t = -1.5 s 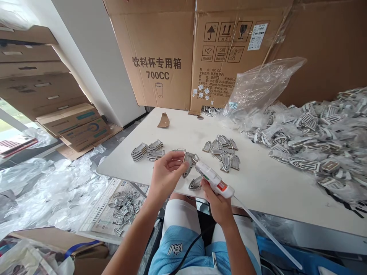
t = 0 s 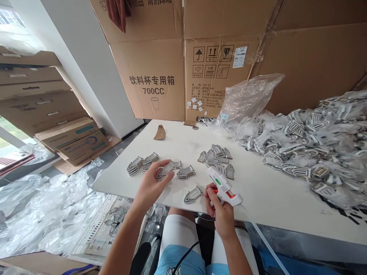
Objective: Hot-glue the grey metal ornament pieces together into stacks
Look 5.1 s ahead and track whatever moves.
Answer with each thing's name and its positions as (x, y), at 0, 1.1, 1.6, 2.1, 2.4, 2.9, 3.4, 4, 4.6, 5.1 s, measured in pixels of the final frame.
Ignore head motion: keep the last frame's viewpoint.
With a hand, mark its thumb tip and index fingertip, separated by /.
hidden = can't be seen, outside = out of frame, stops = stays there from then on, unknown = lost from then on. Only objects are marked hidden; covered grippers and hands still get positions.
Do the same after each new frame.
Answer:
white hot glue gun: (224, 188) (229, 184) (237, 185) (234, 184) (233, 184) (229, 185) (218, 188) (216, 189) (214, 191) (219, 187)
grey fish-shaped metal ornament: (165, 170) (159, 177) stops
grey fish-shaped metal ornament: (193, 195) (193, 195) (193, 195) (196, 192) (192, 190) (180, 175) (185, 169) (186, 173) (185, 172) (180, 166)
left hand: (174, 169)/(172, 162) (180, 166)/(181, 158) (203, 182)/(198, 179) (197, 196)/(194, 194) (194, 193)/(194, 188) (186, 176)/(178, 175) (185, 174)/(176, 169) (188, 177)/(181, 172) (183, 177)/(183, 175) (180, 172)/(176, 163)
right hand: (210, 188)/(208, 189) (215, 184)/(213, 186) (221, 183)/(220, 184) (219, 183)/(218, 185) (218, 184)/(217, 184) (215, 185)/(213, 191) (208, 194)/(201, 197) unknown

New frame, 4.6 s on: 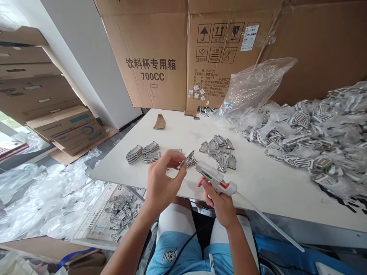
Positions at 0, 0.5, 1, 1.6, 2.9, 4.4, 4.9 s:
white hot glue gun: (216, 179) (221, 175) (220, 176) (218, 179) (217, 178) (234, 175) (256, 182)
grey fish-shaped metal ornament: (186, 160) (181, 154) (179, 159) (184, 165) (186, 168) (169, 145) (169, 147)
left hand: (185, 164)/(185, 162) (182, 159)/(177, 151) (185, 159)/(180, 157) (188, 163)/(183, 152) (190, 166)/(188, 156) (168, 145)/(172, 144) (192, 141)/(193, 142)
right hand: (203, 181)/(201, 186) (209, 181)/(204, 181) (209, 181)/(204, 184) (206, 183)/(202, 192) (204, 180)/(202, 190) (224, 172)/(218, 176) (241, 174)/(235, 177)

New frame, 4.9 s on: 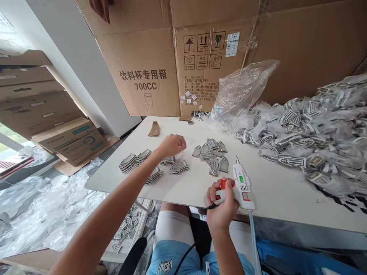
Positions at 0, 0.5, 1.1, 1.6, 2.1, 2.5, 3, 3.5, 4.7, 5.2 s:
white hot glue gun: (242, 187) (242, 187) (224, 179) (205, 184) (201, 187) (201, 186) (204, 185) (207, 183) (204, 188) hidden
grey fish-shaped metal ornament: (214, 166) (214, 165) (197, 159) (178, 161) (177, 165) (175, 165) (173, 162) (158, 166) (172, 175) (170, 172)
left hand: (184, 147)/(185, 148) (215, 168)/(223, 162) (195, 159)/(193, 159) (178, 165)/(175, 161) (178, 169)/(176, 165) (174, 169)/(174, 166) (172, 167)/(170, 162) (168, 165)/(162, 164) (175, 171)/(172, 163) (172, 172)/(169, 163)
right hand: (228, 179)/(223, 182) (227, 179)/(223, 183) (213, 178)/(207, 186) (193, 185)/(191, 188) (191, 185)/(193, 197) (190, 185)/(191, 190) (192, 186)/(194, 193) (195, 186)/(194, 183) (191, 189)/(191, 196) unknown

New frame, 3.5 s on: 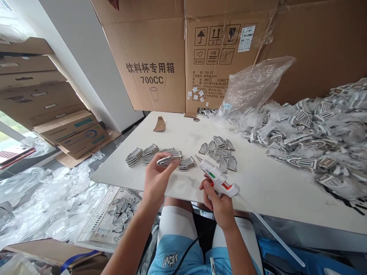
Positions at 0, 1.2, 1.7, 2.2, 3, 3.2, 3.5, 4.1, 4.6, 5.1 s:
white hot glue gun: (218, 179) (214, 184) hidden hidden (245, 182) (243, 180) (237, 176) (232, 176) (232, 177) (221, 181)
grey fish-shaped metal ornament: (170, 160) (184, 170) (182, 167) (177, 160) (181, 179) stops
grey fish-shaped metal ornament: (203, 148) (203, 148) (203, 148) (203, 148) (203, 148) (203, 148) (203, 147) (203, 149) (206, 152) (187, 165)
left hand: (180, 159)/(173, 158) (187, 166)/(183, 157) (185, 166)/(180, 157) (178, 162)/(177, 153) (192, 172)/(194, 170) (202, 160)/(202, 159) (206, 148)/(203, 143) (207, 151)/(203, 147) (207, 156)/(206, 155) (192, 168)/(187, 166)
right hand: (206, 181)/(203, 179) (201, 185)/(200, 192) unknown

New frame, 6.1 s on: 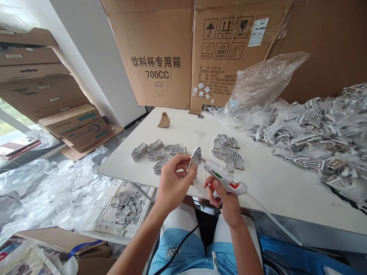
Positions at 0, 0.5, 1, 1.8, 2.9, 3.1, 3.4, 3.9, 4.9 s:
white hot glue gun: (224, 178) (222, 178) (228, 178) (226, 180) (223, 180) (223, 181) (224, 181) (224, 182) (214, 179)
grey fish-shaped metal ornament: (194, 160) (192, 154) (189, 157) (192, 160) (193, 167) (192, 167) (192, 167) (192, 168) (185, 159)
left hand: (198, 164)/(196, 162) (194, 160)/(193, 157) (195, 161)/(195, 159) (195, 160)/(189, 151) (197, 164)/(193, 155) (197, 164)/(194, 155) (196, 164)/(192, 155) (196, 164)/(193, 156) (188, 161)/(189, 153)
right hand: (214, 179)/(206, 187) (211, 179)/(206, 182) (218, 182)/(210, 184) (214, 184)/(208, 186) (209, 182)/(205, 192) (209, 182)/(205, 192) (210, 182)/(206, 192) (209, 183)/(207, 191) (203, 183)/(204, 187)

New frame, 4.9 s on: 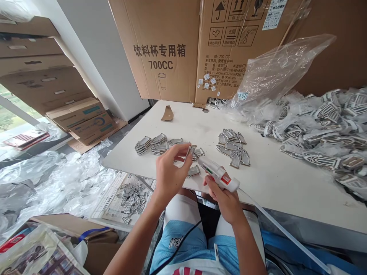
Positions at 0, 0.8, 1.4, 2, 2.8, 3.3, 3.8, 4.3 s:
white hot glue gun: (218, 174) (266, 180) (280, 183) (252, 170) (234, 178) (234, 178) (234, 174) (240, 176)
grey fish-shaped metal ornament: (190, 153) (186, 132) stops
grey fish-shaped metal ornament: (221, 149) (221, 149) (237, 137) (239, 134) (211, 147) (214, 151) (212, 146) (206, 145)
left hand: (192, 155)/(194, 146) (187, 131)/(190, 131) (229, 145)/(234, 138) (227, 141)/(221, 142) (212, 154)/(207, 153) (214, 157)/(208, 156) (206, 155)/(208, 154) (207, 150)/(202, 151)
right hand: (208, 178)/(208, 182) (249, 171)/(241, 174) (259, 174)/(255, 176) (238, 167)/(231, 169) (218, 176)/(211, 179) (219, 173)/(214, 180) (220, 171)/(216, 178) (224, 176)/(217, 175)

